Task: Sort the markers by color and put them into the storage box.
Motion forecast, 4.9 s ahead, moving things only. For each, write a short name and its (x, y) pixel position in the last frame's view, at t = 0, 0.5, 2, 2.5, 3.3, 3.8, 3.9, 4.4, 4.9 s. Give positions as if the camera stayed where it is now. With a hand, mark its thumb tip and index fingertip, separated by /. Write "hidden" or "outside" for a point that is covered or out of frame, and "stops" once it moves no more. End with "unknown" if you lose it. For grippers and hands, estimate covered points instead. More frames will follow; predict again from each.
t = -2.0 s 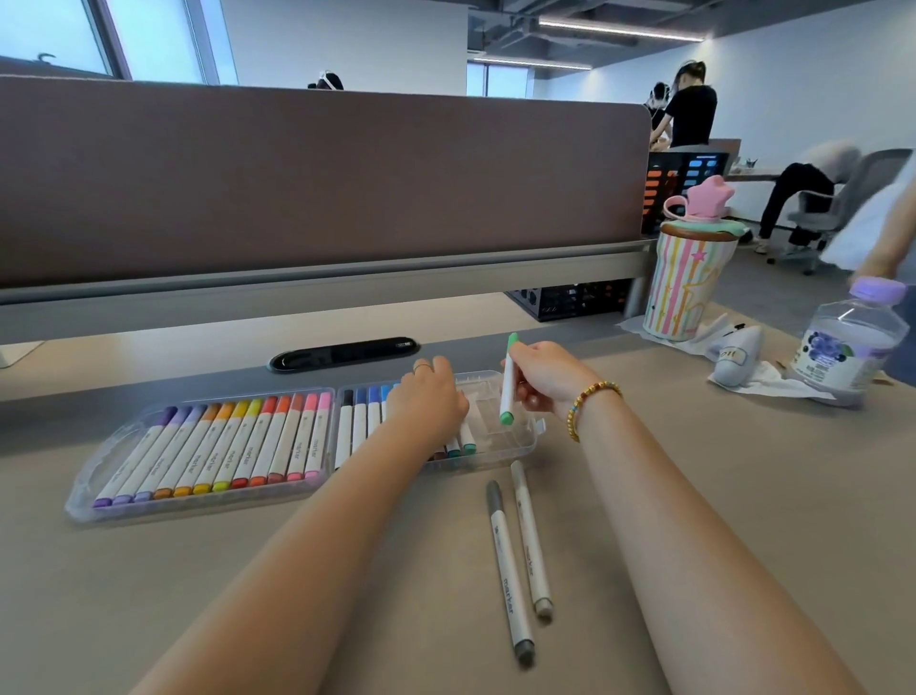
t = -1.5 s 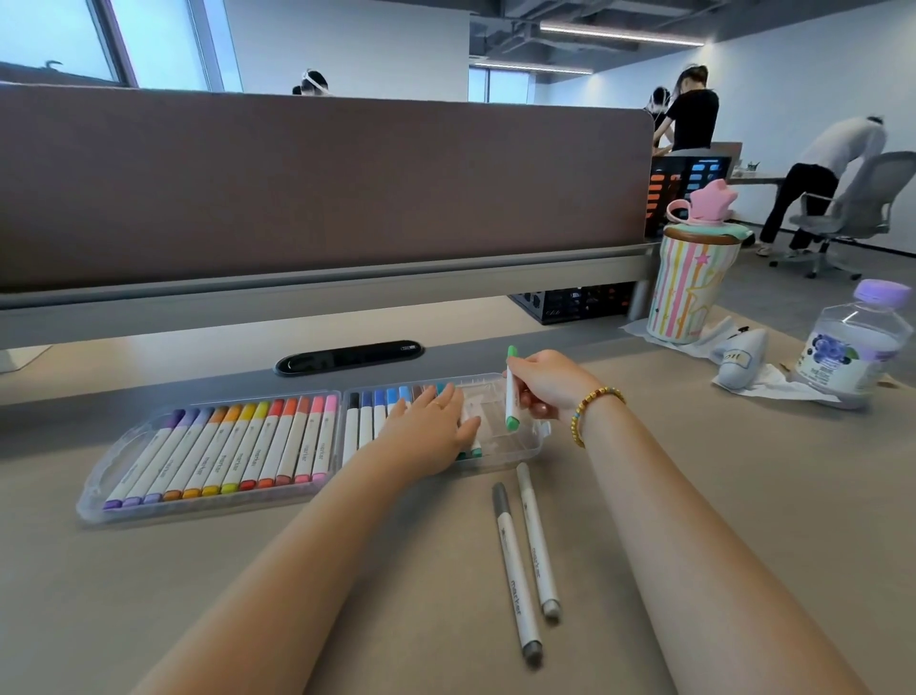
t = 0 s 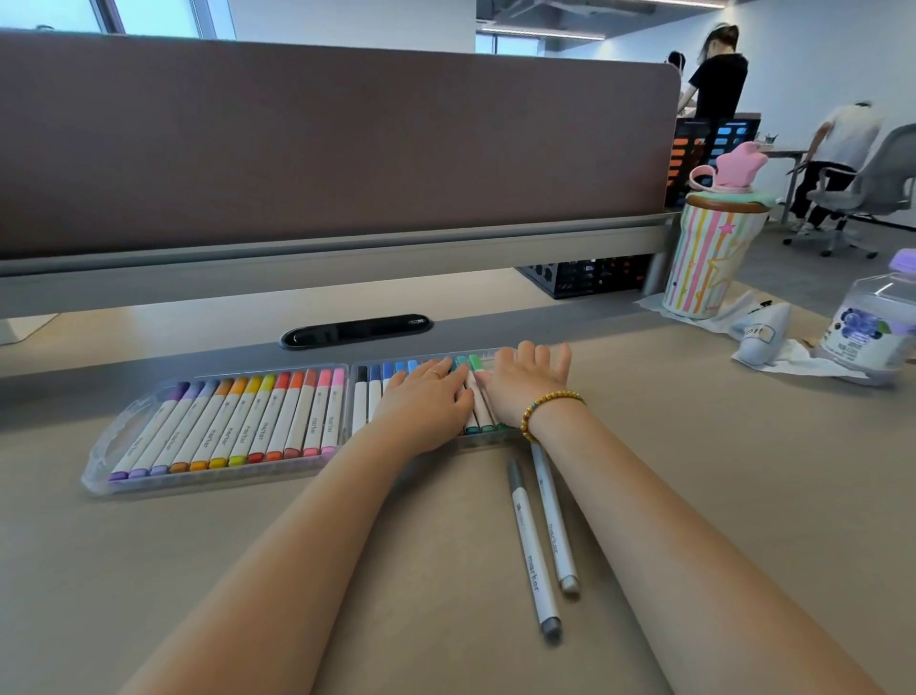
white marker with green cap: (484, 391) (485, 390) (488, 411) (488, 411) (488, 411) hidden hidden hidden hidden
white marker with dark gray cap: (532, 549) (532, 549) (487, 597) (445, 566) (506, 407) (512, 416) stops
white marker with pale gray cap: (554, 516) (554, 516) (578, 599) (559, 531) (541, 365) (544, 360) (543, 359) (538, 373) (509, 381)
left hand: (468, 383)/(465, 354) (469, 383)/(468, 358) (511, 529)/(481, 535) (479, 487)/(449, 507) (502, 345)/(489, 365) (508, 374)/(490, 353) (516, 388)/(498, 355) (512, 393)/(500, 363) (500, 385)/(507, 365)
right hand: (481, 366)/(503, 357) (480, 379)/(511, 361) (546, 542)/(586, 559) (522, 513)/(539, 509) (543, 330)/(531, 354) (548, 338)/(538, 351) (547, 342)/(535, 350) (535, 355)/(527, 367) (506, 367)/(518, 372)

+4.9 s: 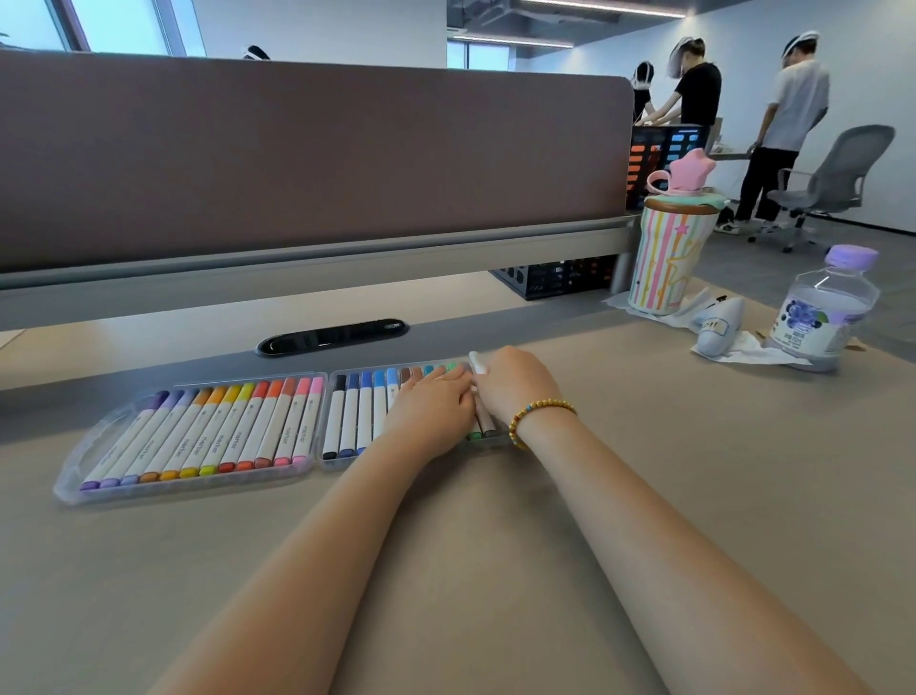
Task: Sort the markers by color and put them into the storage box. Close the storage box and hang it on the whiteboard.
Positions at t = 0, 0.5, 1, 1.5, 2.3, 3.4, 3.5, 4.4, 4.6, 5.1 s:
white marker with dark gray cap: (481, 410) (481, 410) (481, 410) (481, 410) hidden (469, 395) (465, 388) hidden hidden hidden
white marker with pale gray cap: (482, 380) (479, 380) (497, 407) (494, 401) (494, 401) (483, 387) (481, 382) hidden hidden hidden
clear plastic marker storage box: (315, 424) (315, 424) (315, 424) (315, 424) (315, 424) (322, 412) (317, 409) (280, 303) (288, 386) (280, 417)
left hand: (473, 383)/(480, 364) (460, 387)/(476, 359) (476, 386)/(482, 364) (473, 389)/(484, 367) (489, 386)/(481, 363) (116, 432)/(32, 407) (127, 422)/(35, 416) (292, 335)/(253, 268) (243, 309)/(217, 295) (166, 261)/(147, 326)
right hand: (478, 366)/(491, 370) (483, 376)/(484, 389) (487, 396)/(479, 377) (482, 406)/(480, 373) (528, 375)/(532, 374) (499, 373)/(505, 399) (507, 372)/(500, 387) (287, 266)/(283, 237) (358, 267)/(414, 230) (320, 264)/(332, 309)

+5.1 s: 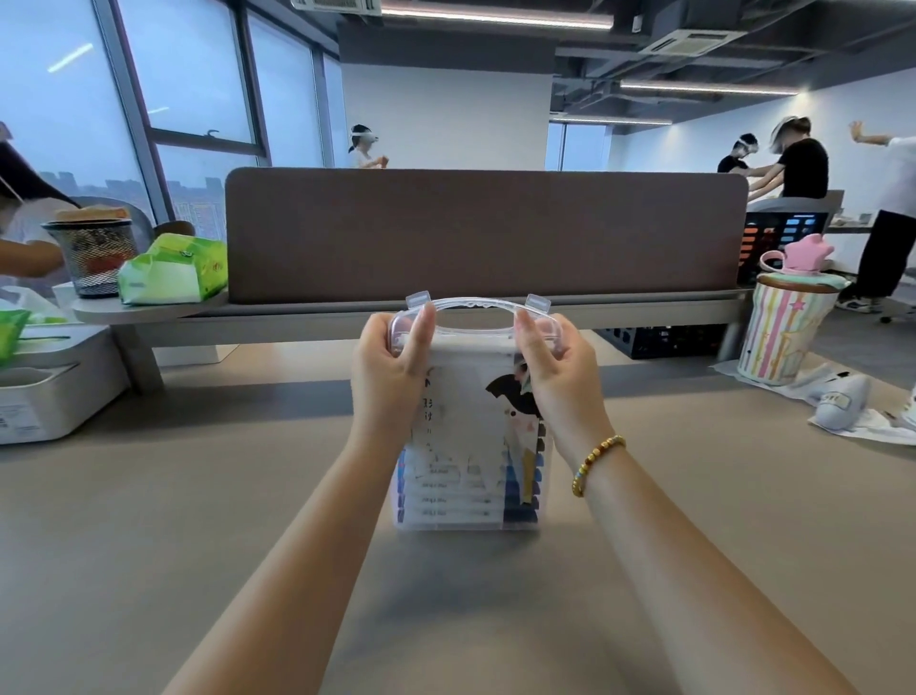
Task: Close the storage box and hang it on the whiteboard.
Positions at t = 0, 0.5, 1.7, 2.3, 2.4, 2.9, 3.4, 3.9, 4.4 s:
left hand: (427, 306)/(409, 345) (431, 296)/(443, 312) (434, 304)/(460, 332) (420, 302)/(449, 318) (412, 290)/(435, 292) (461, 328)/(431, 298) (446, 301)/(435, 339) (422, 309)/(431, 328) (449, 301)/(451, 331)
right hand: (518, 314)/(520, 346) (549, 294)/(530, 307) (538, 307)/(524, 329) (549, 286)/(528, 313) (554, 287)/(531, 313) (544, 306)/(528, 316) (540, 292)/(527, 328) (542, 291)/(530, 323) (554, 288)/(522, 319)

